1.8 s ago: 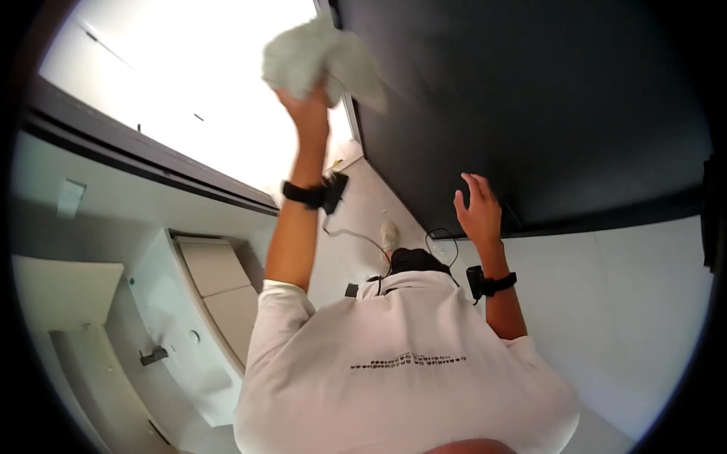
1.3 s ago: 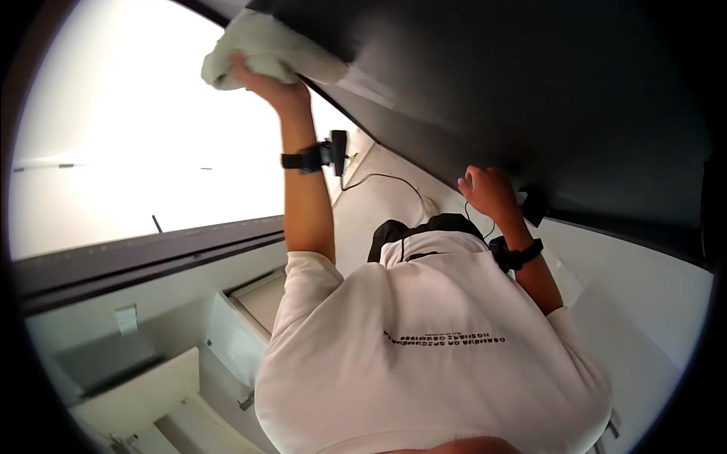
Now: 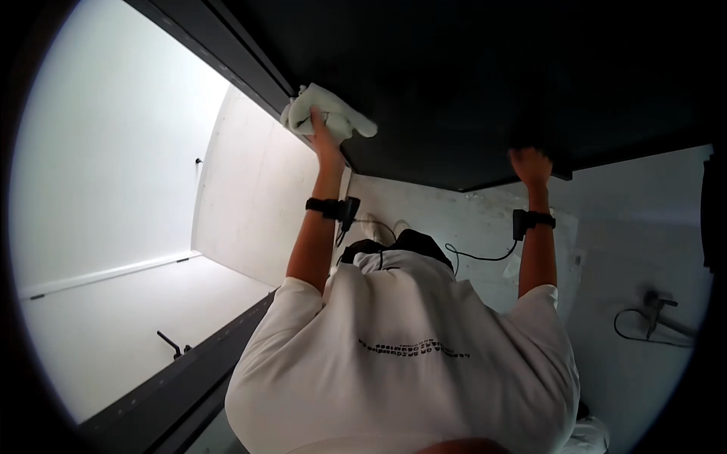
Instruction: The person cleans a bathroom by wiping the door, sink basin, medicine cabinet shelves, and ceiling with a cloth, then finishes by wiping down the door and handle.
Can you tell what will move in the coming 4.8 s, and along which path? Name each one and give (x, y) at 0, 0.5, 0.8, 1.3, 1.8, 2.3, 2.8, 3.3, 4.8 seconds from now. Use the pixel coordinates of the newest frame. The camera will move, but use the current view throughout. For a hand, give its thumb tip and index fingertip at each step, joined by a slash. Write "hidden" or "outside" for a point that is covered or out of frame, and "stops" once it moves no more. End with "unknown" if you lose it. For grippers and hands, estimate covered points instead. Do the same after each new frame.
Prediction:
white cleaning cloth: (325, 115) (484, 124) (497, 138) (256, 68) (340, 54) (172, 52) (397, 70) (225, 55) (559, 201)
black door with lever handle: (454, 79) (491, 93) (475, 84) (475, 87) (437, 96) (476, 44) (443, 54) (479, 61) (517, 57)
left hand: (314, 110)/(315, 105) (475, 114)/(479, 118) (478, 114)/(495, 118) (230, 62)/(247, 45) (358, 76)/(342, 48) (131, 24)/(78, 50) (402, 86)/(425, 76) (229, 74)/(202, 35) (550, 200)/(574, 192)
right hand: (515, 151)/(524, 161) (513, 147)/(517, 148) (514, 155)/(520, 152) (518, 152)/(522, 157) (610, 188)/(602, 174) (599, 154)/(586, 141) (591, 157)/(578, 147) (588, 155)/(575, 145) (576, 208)/(565, 207)

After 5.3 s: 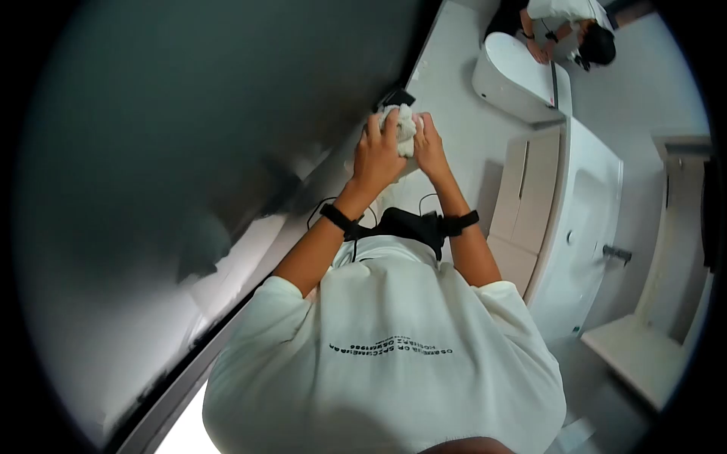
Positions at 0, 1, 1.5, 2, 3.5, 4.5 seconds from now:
white cleaning cloth: (401, 131) (401, 235) (456, 173) (426, 105) (344, 61) (329, 53)
black door with lever handle: (199, 153) (174, 155) (186, 158) (195, 166) (187, 168) (183, 188)
left hand: (399, 146)/(398, 110) (396, 158)/(379, 121) (404, 127)/(392, 122) (416, 146)/(406, 142) (357, 99)/(351, 98) (336, 89)/(327, 90)
right hand: (414, 118)/(414, 121) (425, 203)/(418, 221) (471, 169)/(471, 160) (423, 104)/(434, 93) (356, 68)/(342, 49) (343, 57)/(335, 44)

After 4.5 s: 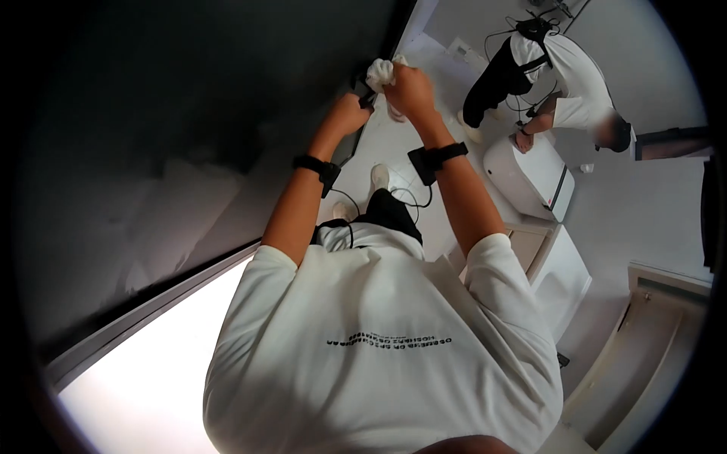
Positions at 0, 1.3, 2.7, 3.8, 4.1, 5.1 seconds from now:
white cleaning cloth: (383, 77) (388, 84) (384, 113) (369, 91) (373, 99) (457, 27)
black door with lever handle: (199, 125) (204, 62) (195, 164) (239, 139) (240, 128) (267, 125)
left hand: (372, 110)/(364, 107) (362, 97)/(351, 88) (393, 108)/(355, 90) (370, 120)/(343, 104) (371, 126)/(352, 118) (392, 127)/(387, 140)
right hand: (392, 87)/(391, 72) (393, 55)/(387, 58) (396, 97)/(368, 94) (359, 72)/(360, 70) (362, 86)/(374, 75) (458, 9)/outside

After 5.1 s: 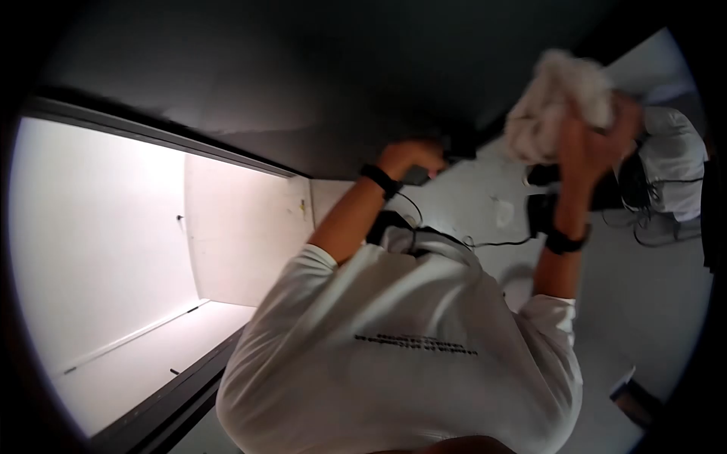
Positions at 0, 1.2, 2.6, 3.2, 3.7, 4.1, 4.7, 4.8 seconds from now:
white cleaning cloth: (554, 104) (526, 154) (502, 158) (473, 168) (473, 169) (410, 204) (358, 197) (333, 201)
black door with lever handle: (346, 74) (377, 94) (373, 114) (381, 116) (377, 97) (365, 132) stops
left hand: (443, 166)/(429, 173) (446, 188)/(427, 194) (446, 184)/(436, 169) (452, 176)/(441, 167) (439, 171)/(435, 161) (441, 188)/(455, 188) (355, 204)/(361, 185) (306, 193)/(305, 177)
right hand: (570, 88)/(599, 92) (529, 144)/(541, 141) (516, 132)/(545, 102) (487, 151)/(510, 136) (494, 152)/(509, 156) (443, 181)/(464, 183) (400, 197)/(402, 178) (410, 198)/(414, 187)

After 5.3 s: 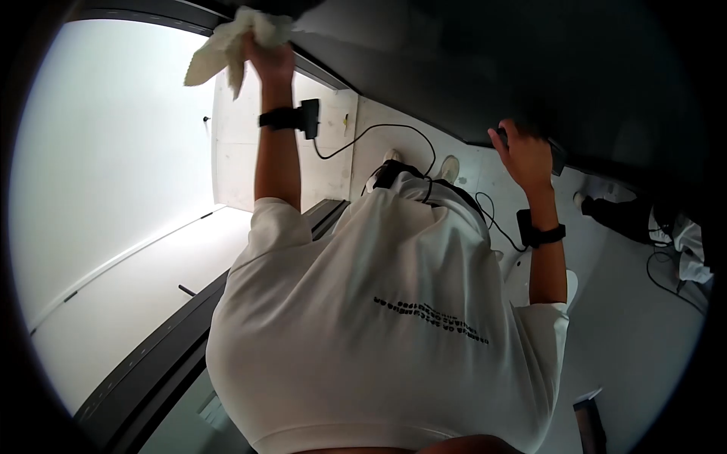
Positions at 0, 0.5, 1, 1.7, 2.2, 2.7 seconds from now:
white cleaning cloth: (236, 45) (470, 88) (279, 20) (378, 33) (567, 103) (462, 60)
black door with lever handle: (500, 68) (527, 50) (465, 66) (485, 46) (450, 18) (492, 9)
left hand: (248, 30)/(256, 17) (482, 127)/(487, 124) (288, 18)/(290, 0) (390, 33)/(392, 16) (551, 125)/(561, 99) (460, 58)/(460, 33)
right hand: (494, 132)/(507, 129) (500, 131)/(509, 113) (506, 115)/(514, 115) (505, 112)/(512, 111) (505, 108)/(520, 86) (506, 113)/(513, 106)

